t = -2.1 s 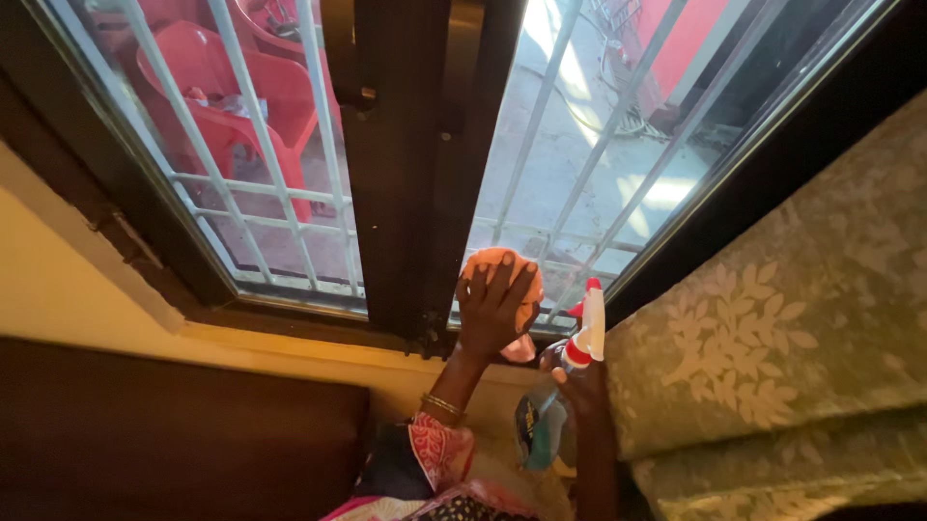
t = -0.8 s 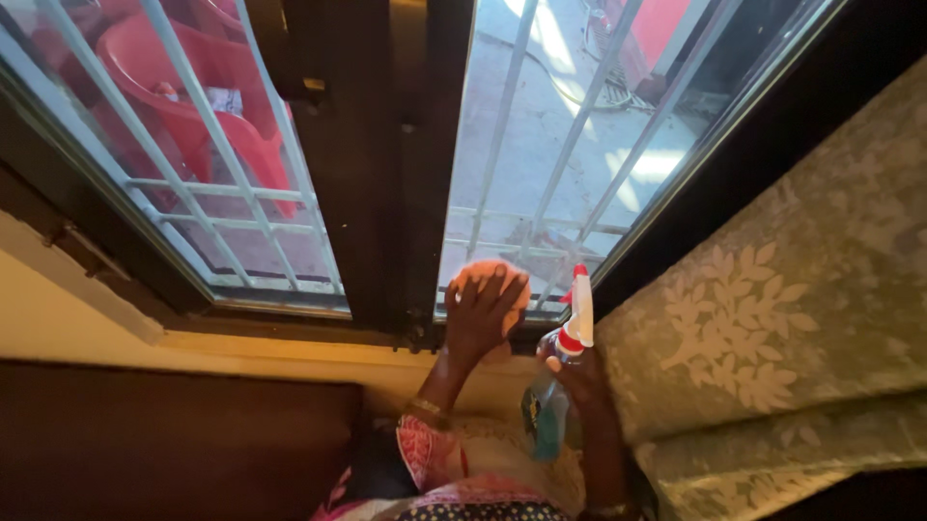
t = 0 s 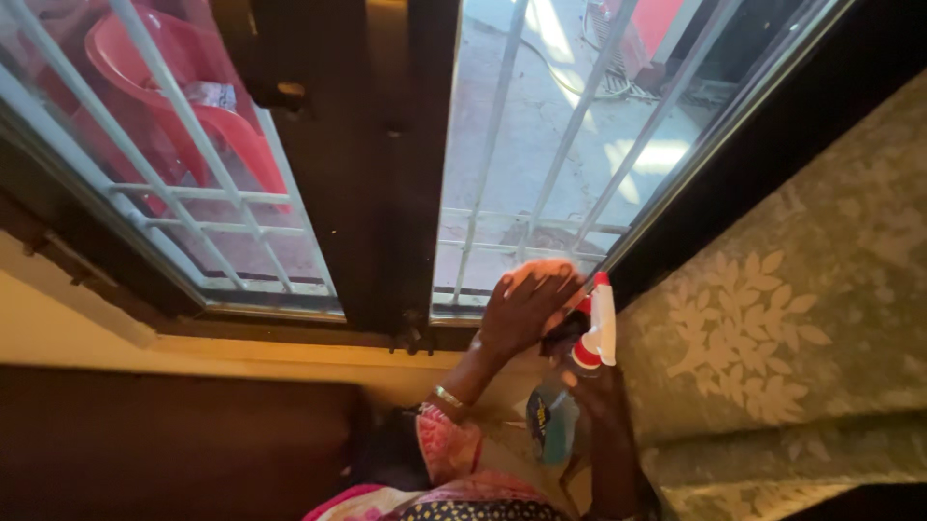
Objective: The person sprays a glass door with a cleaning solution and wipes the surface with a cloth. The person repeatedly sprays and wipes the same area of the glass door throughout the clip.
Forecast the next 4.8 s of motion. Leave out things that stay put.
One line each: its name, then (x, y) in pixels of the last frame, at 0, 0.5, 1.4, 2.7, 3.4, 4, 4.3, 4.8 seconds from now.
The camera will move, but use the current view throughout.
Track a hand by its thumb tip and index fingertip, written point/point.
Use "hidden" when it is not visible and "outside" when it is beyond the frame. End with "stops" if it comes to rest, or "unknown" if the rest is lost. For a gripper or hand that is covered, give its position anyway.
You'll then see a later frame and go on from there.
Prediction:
orange cleaning cloth: (546, 289) (562, 278) (549, 286) (471, 304) (487, 287) (486, 285) (496, 294) (497, 288)
spray bottle of blue cleaner with red and white nozzle: (571, 384) (573, 381) (575, 381) (566, 363) (561, 368) (568, 368) stops
left hand: (562, 304)/(577, 275) (564, 292)/(593, 269) (559, 305)/(580, 276) (503, 320)/(499, 288) (519, 301)/(515, 269) (520, 294)/(507, 266) (532, 304)/(522, 276) (533, 299)/(527, 271)
right hand: (562, 359)/(567, 331) (563, 359)/(569, 328) (564, 354)/(573, 319) (554, 359)/(558, 336) (546, 363)/(560, 306) (550, 364)/(573, 302) stops

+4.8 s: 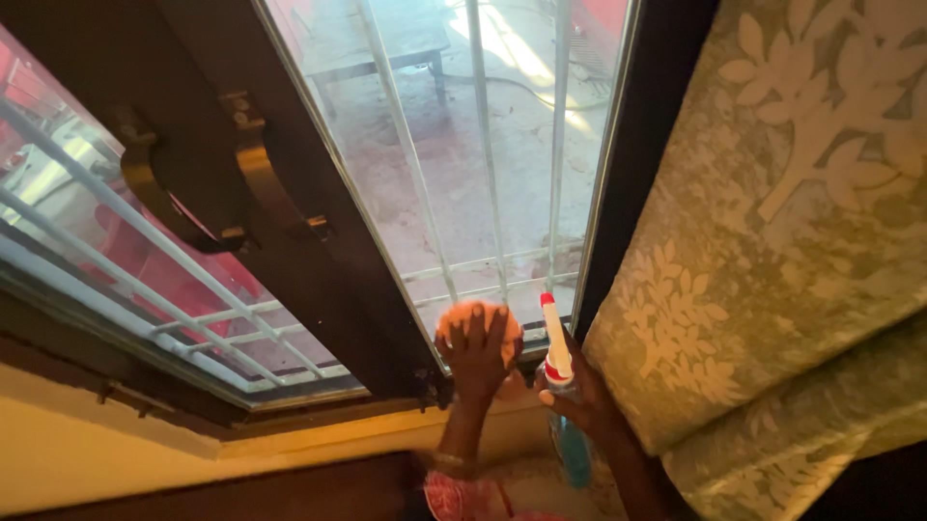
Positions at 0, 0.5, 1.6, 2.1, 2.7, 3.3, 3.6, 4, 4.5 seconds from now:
orange cleaning cloth: (479, 330) (499, 326) (498, 308) (516, 309) (538, 317) (536, 314) (525, 312) (503, 309) (471, 311)
spray bottle of blue cleaner with red and white nozzle: (563, 395) (565, 384) (570, 394) (590, 412) (590, 403) (581, 400) (571, 406) (558, 408) (550, 396)
left hand: (518, 331)/(502, 307) (530, 337)/(528, 307) (517, 319)/(522, 288) (544, 326)/(546, 293) (552, 331)/(563, 300) (538, 327)/(555, 299) (538, 328)/(548, 297) (521, 320)/(527, 292) (501, 322)/(487, 288)
right hand: (539, 396)/(556, 327) (546, 386)/(556, 321) (550, 390)/(551, 339) (565, 398)/(558, 353) (571, 392)/(566, 356) (568, 392)/(567, 355) (560, 393)/(562, 354) (547, 400)/(552, 368) (541, 387)/(546, 362)

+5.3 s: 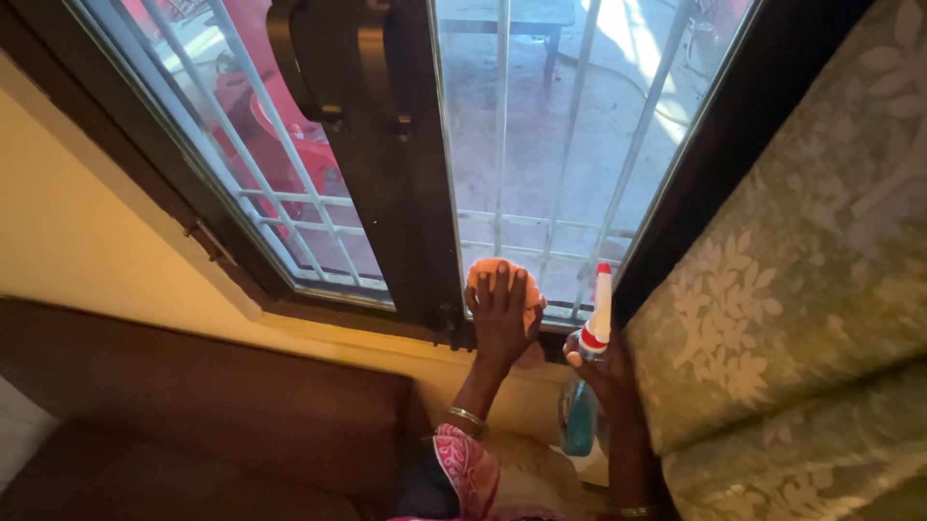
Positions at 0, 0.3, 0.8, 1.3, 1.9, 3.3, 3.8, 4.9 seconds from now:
orange cleaning cloth: (504, 294) (510, 262) (513, 268) (509, 276) (507, 280) (577, 268) (555, 311) (535, 313)
spray bottle of blue cleaner with red and white nozzle: (588, 368) (582, 370) (577, 369) (574, 367) (574, 372) (584, 375) (575, 382) (546, 364)
left hand: (539, 302)/(522, 270) (542, 276)/(532, 242) (546, 282)/(539, 247) (542, 289)/(537, 256) (538, 297)/(536, 263) (580, 283)/(609, 262) (569, 333)/(566, 294) (511, 417)/(476, 355)
right hand: (570, 356)/(588, 314) (568, 355)/(578, 328) (564, 354)/(570, 337) (563, 355)/(572, 329) (560, 358)/(570, 337) (576, 361)/(586, 334) (566, 350)/(599, 303) (539, 360)/(565, 310)

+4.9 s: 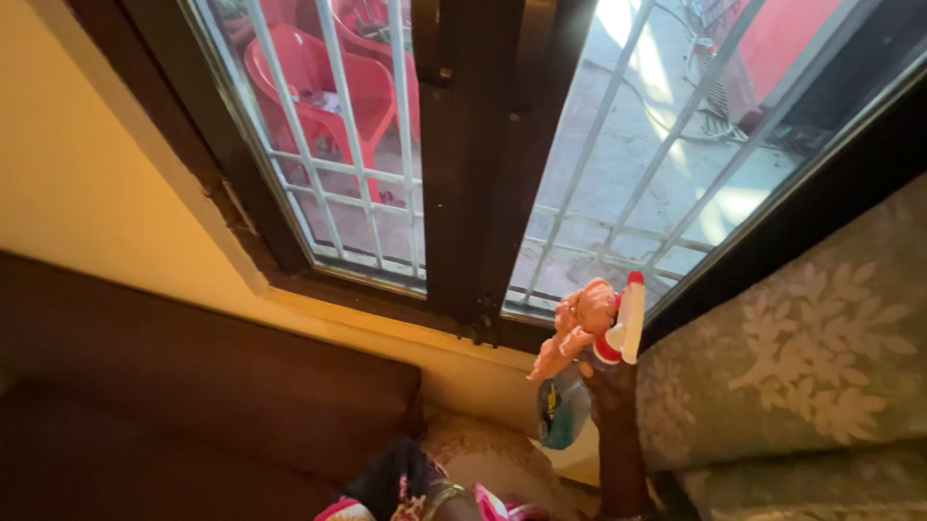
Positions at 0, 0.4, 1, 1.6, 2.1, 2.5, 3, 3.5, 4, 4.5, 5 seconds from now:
orange cleaning cloth: (579, 320) (584, 323) (608, 305) (592, 312) (596, 327) (650, 308) (614, 294) (608, 308) (623, 292) (619, 287) (534, 277)
spray bottle of blue cleaner with red and white nozzle: (587, 372) (589, 375) (605, 371) (585, 373) (561, 378) (546, 370) (532, 359) (545, 360) (546, 359) (535, 357) (525, 364)
left hand: (591, 428)/(557, 361) (600, 440)/(570, 372) (641, 401)/(618, 338) (604, 398)/(576, 353) (576, 384)/(564, 331) (569, 377)/(535, 312) (554, 356)/(526, 284) (576, 361)/(553, 293) (577, 364)/(554, 294) (564, 363)/(546, 294) (546, 365)/(529, 302)
right hand: (582, 368)/(610, 320) (588, 365)/(611, 320) (616, 353)/(634, 317) (627, 338)/(621, 307) (602, 326)/(604, 310) (638, 321)/(661, 304) (593, 298)/(614, 283) (572, 309)/(594, 292) (588, 295)/(613, 279) (586, 289)/(615, 273) (505, 301)/(517, 277)

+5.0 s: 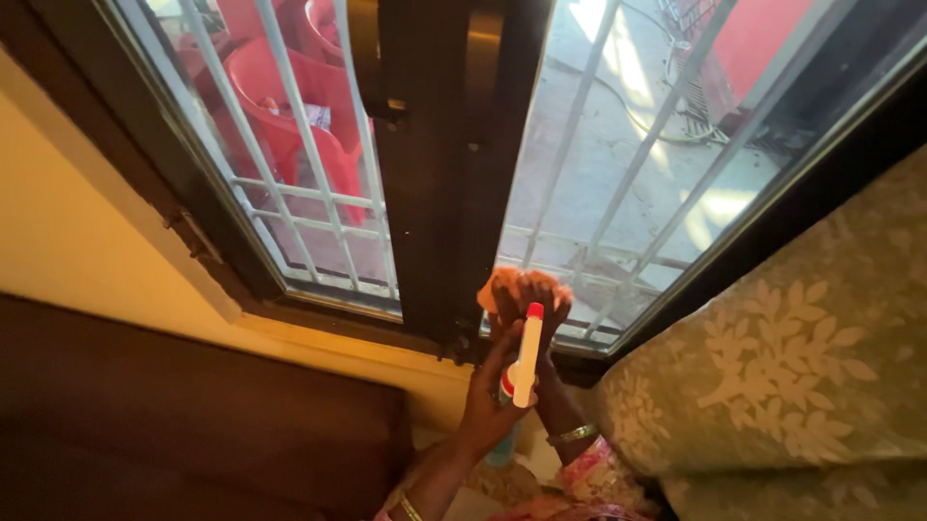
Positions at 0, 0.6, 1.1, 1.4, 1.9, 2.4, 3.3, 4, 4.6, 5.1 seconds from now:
orange cleaning cloth: (521, 295) (541, 316) (530, 315) (558, 290) (613, 297) (614, 297) (582, 288) (541, 304) (547, 328) (561, 331)
spray bottle of blue cleaner with red and white nozzle: (513, 391) (511, 381) (519, 375) (510, 377) (500, 379) (514, 380) (501, 379) (502, 379) (504, 350) (507, 347)
left hand: (535, 391)/(514, 325) (542, 384)/(506, 312) (549, 378)/(519, 303) (539, 382)/(510, 311) (527, 387)/(504, 317) (534, 388)/(517, 317) (515, 380)/(500, 313) (518, 379)/(505, 318) (530, 350)/(507, 280) (528, 348)/(507, 282)
right hand: (492, 321)/(504, 297) (502, 325)/(516, 299) (504, 332)/(517, 305) (522, 317)/(539, 290) (569, 304)/(618, 287) (576, 302)/(627, 287) (537, 301)/(578, 278) (508, 310)/(525, 280) (514, 342)/(520, 311) (524, 342)/(538, 311)

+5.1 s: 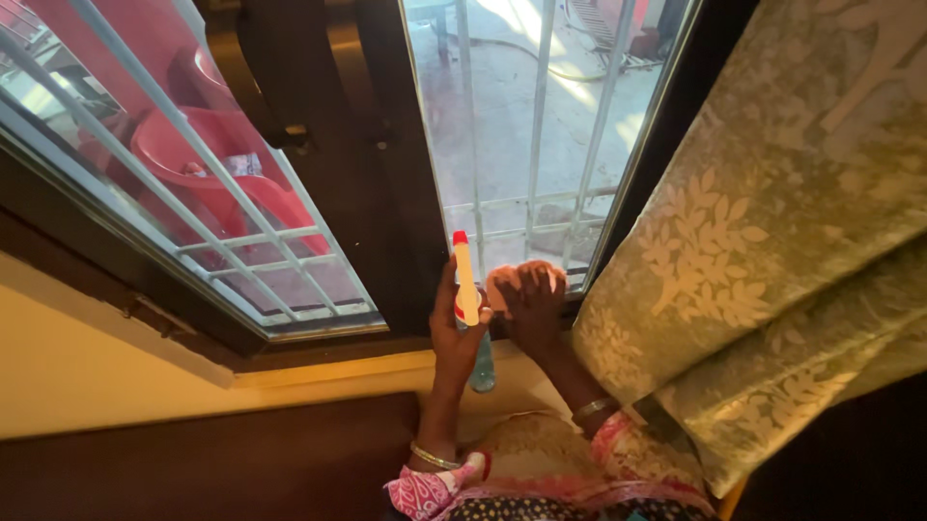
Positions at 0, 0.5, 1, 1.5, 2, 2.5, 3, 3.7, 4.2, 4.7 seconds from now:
orange cleaning cloth: (524, 285) (520, 288) (546, 287) (550, 278) (554, 267) (500, 247) (501, 257) (539, 256) (525, 259) (504, 288)
spray bottle of blue cleaner with red and white nozzle: (472, 314) (474, 318) (484, 325) (484, 326) (482, 334) (467, 341) (471, 342) (469, 343) (467, 338) (458, 340)
left hand: (490, 309)/(453, 258) (490, 314)/(456, 266) (504, 320)/(468, 267) (503, 323)/(471, 270) (502, 331)/(469, 275) (487, 340)/(454, 284) (491, 337)/(457, 284) (490, 341)/(454, 284) (487, 336)/(453, 282) (478, 336)/(443, 283)
right hand: (496, 307)/(498, 275) (493, 308)/(492, 277) (514, 298)/(546, 265) (520, 295)/(552, 262) (523, 282)/(563, 251) (472, 267)/(486, 236) (482, 274)/(482, 251) (496, 273)/(520, 242) (488, 278)/(519, 242) (478, 310)/(474, 280)

